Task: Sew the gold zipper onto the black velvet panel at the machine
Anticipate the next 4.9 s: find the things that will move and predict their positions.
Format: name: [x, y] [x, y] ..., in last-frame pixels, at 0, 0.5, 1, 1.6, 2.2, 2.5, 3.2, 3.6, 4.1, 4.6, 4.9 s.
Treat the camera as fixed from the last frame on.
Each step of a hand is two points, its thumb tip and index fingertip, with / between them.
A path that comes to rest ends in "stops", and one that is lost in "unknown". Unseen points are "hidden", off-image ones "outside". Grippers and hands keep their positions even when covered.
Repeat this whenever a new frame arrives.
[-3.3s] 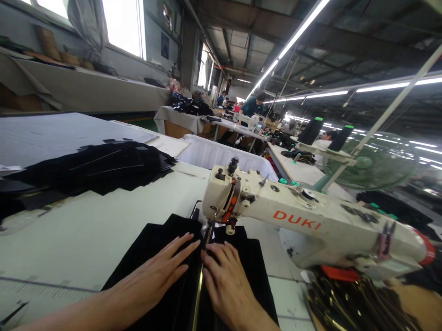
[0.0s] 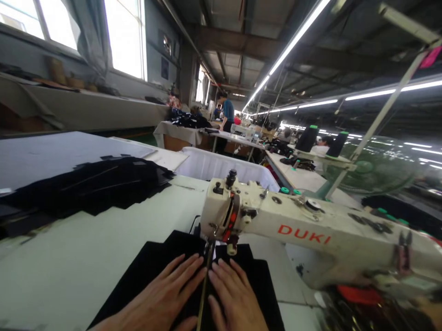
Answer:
black velvet panel with gold zipper, pocket and white label: [235, 290] [234, 291] [233, 288] [234, 290] [235, 284] [236, 287] [235, 307] [237, 319] [237, 321] [236, 315] [236, 313]
plain black velvet panel: [155, 283] [154, 286] [156, 283] [156, 284] [163, 276] [166, 277] [148, 304] [144, 312] stops
left hand: [190, 313]/[211, 269] [190, 316]/[209, 273] [185, 323]/[208, 276] [182, 329]/[206, 276] [189, 312]/[211, 261] [194, 306]/[213, 257] [198, 296]/[213, 253] outside outside outside outside
right hand: [213, 294]/[207, 273] [209, 297]/[207, 273] [208, 296]/[207, 274] [217, 297]/[206, 273] [212, 281]/[209, 261] [215, 275]/[209, 257] [217, 272]/[211, 253] outside/[198, 327] outside outside outside

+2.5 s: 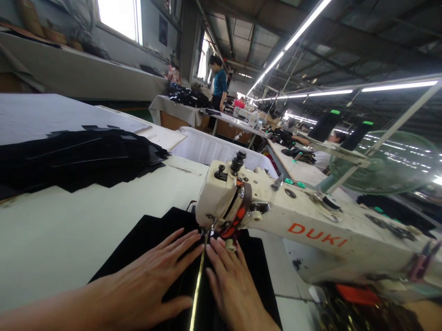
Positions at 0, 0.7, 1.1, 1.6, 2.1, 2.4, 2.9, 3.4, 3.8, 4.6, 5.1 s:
black velvet panel with gold zipper, pocket and white label: [231, 280] [229, 300] [231, 318] [232, 322] [231, 315] [230, 312] [229, 304] [228, 265] [230, 255] [236, 242] [239, 240]
plain black velvet panel: [153, 267] [132, 294] [124, 307] [121, 310] [120, 308] [122, 308] [128, 302] [147, 265] [158, 243] [169, 217] [170, 216]
left hand: [184, 297]/[208, 249] [189, 286]/[208, 243] outside outside outside outside outside unknown
right hand: [209, 267]/[204, 247] [212, 263]/[205, 243] outside/[187, 324] outside outside outside outside [194, 301]/[186, 298] [202, 274]/[192, 271] [212, 247]/[210, 231] [217, 233]/[214, 228]

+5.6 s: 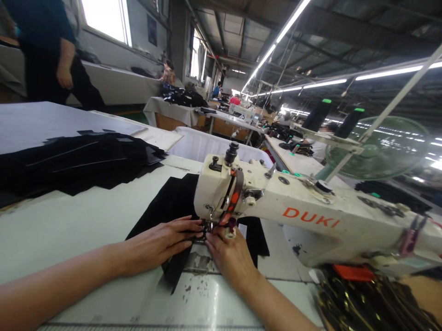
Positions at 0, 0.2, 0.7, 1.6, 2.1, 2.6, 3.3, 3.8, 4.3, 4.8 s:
black velvet panel with gold zipper, pocket and white label: [238, 232] [241, 233] [240, 232] [238, 230] [239, 230] [241, 228] [160, 231] outside outside outside
plain black velvet panel: [169, 211] [170, 211] [170, 211] [171, 209] [170, 208] [169, 208] outside outside outside outside
left hand: [189, 244]/[204, 235] [191, 240]/[203, 230] [183, 247]/[205, 240] [184, 244]/[207, 234] [183, 243]/[205, 232] [186, 244]/[204, 230] [130, 283]/[143, 250] outside outside outside
right hand: [208, 240]/[205, 237] [207, 238]/[207, 242] [207, 238]/[208, 241] [214, 232]/[208, 230] [214, 230]/[210, 227] [218, 228]/[214, 228] [221, 326]/[214, 309] outside outside outside

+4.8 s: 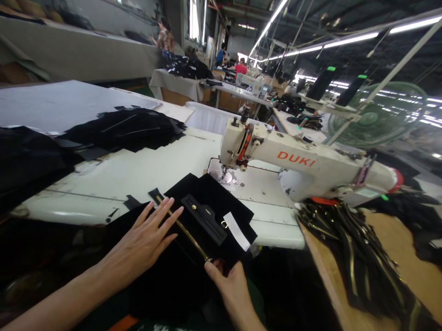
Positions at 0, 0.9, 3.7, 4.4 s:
black velvet panel with gold zipper, pocket and white label: [207, 219] [205, 210] [180, 260] [190, 258]
plain black velvet panel: [155, 267] [181, 255] [157, 283] [170, 280]
left hand: [176, 232]/[186, 210] [170, 241]/[181, 218] [163, 245]/[169, 237] [175, 251]/[187, 249]
right hand: [208, 263]/[213, 265] [222, 225]/[212, 215] [194, 245]/[187, 247] [202, 247]/[197, 245]

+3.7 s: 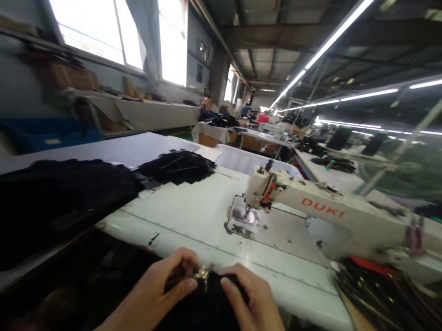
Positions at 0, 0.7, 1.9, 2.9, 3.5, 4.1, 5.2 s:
black velvet panel with gold zipper, pocket and white label: [211, 296] [219, 295] [239, 239] [222, 314] [213, 320] [211, 322] [211, 326]
plain black velvet panel: [190, 314] [203, 314] [226, 263] [202, 328] [194, 330] outside outside
left hand: [197, 275]/[201, 269] [208, 283]/[218, 284] [237, 269]/[238, 244] [205, 314]/[202, 305] [203, 293]/[202, 285] [200, 296]/[196, 292] [201, 294]/[198, 301]
right hand: [224, 281]/[217, 283] [230, 287]/[226, 283] unknown

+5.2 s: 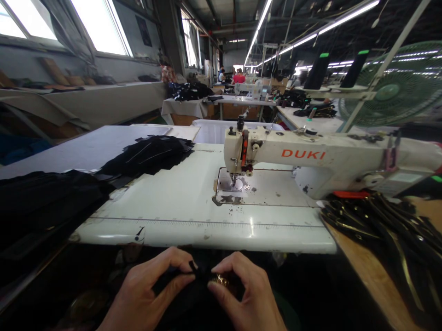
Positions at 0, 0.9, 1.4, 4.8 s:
black velvet panel with gold zipper, pocket and white label: [204, 294] [200, 299] [201, 311] [179, 243]
plain black velvet panel: [185, 311] [180, 315] [179, 328] [150, 256]
left hand: [189, 271]/[187, 278] [186, 271]/[180, 279] [193, 288]/[200, 267] [171, 220]/[180, 219]
right hand: [214, 283]/[214, 279] [213, 291]/[215, 294] [210, 295]/[211, 299] [201, 231]/[197, 217]

